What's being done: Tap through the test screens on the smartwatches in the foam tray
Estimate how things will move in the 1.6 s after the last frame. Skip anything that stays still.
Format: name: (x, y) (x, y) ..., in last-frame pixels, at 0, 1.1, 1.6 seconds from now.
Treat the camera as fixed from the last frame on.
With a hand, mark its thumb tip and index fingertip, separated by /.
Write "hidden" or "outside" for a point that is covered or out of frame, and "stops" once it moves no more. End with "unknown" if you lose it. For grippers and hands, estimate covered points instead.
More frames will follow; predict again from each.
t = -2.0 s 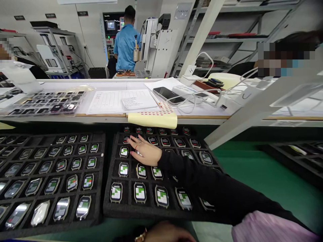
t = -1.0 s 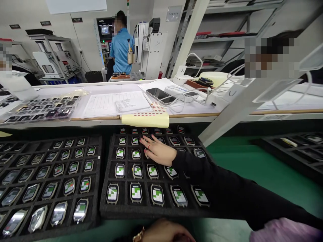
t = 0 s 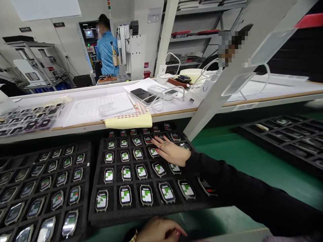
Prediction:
left hand: (180, 238)/(186, 236) outside (190, 238)/outside
right hand: (156, 150)/(150, 141) (183, 142)/(175, 136) (174, 131)/(169, 127)

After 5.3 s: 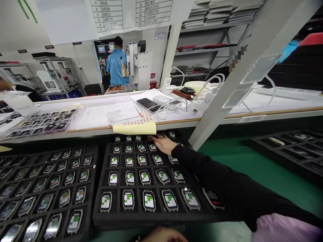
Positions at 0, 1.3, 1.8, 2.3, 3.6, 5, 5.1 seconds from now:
silver square smartwatch: (106, 202) (106, 202) (106, 202) (106, 202) (111, 201) (150, 151) (151, 151)
silver square smartwatch: (213, 198) (213, 198) (213, 198) (213, 198) (217, 193) (158, 150) (158, 151)

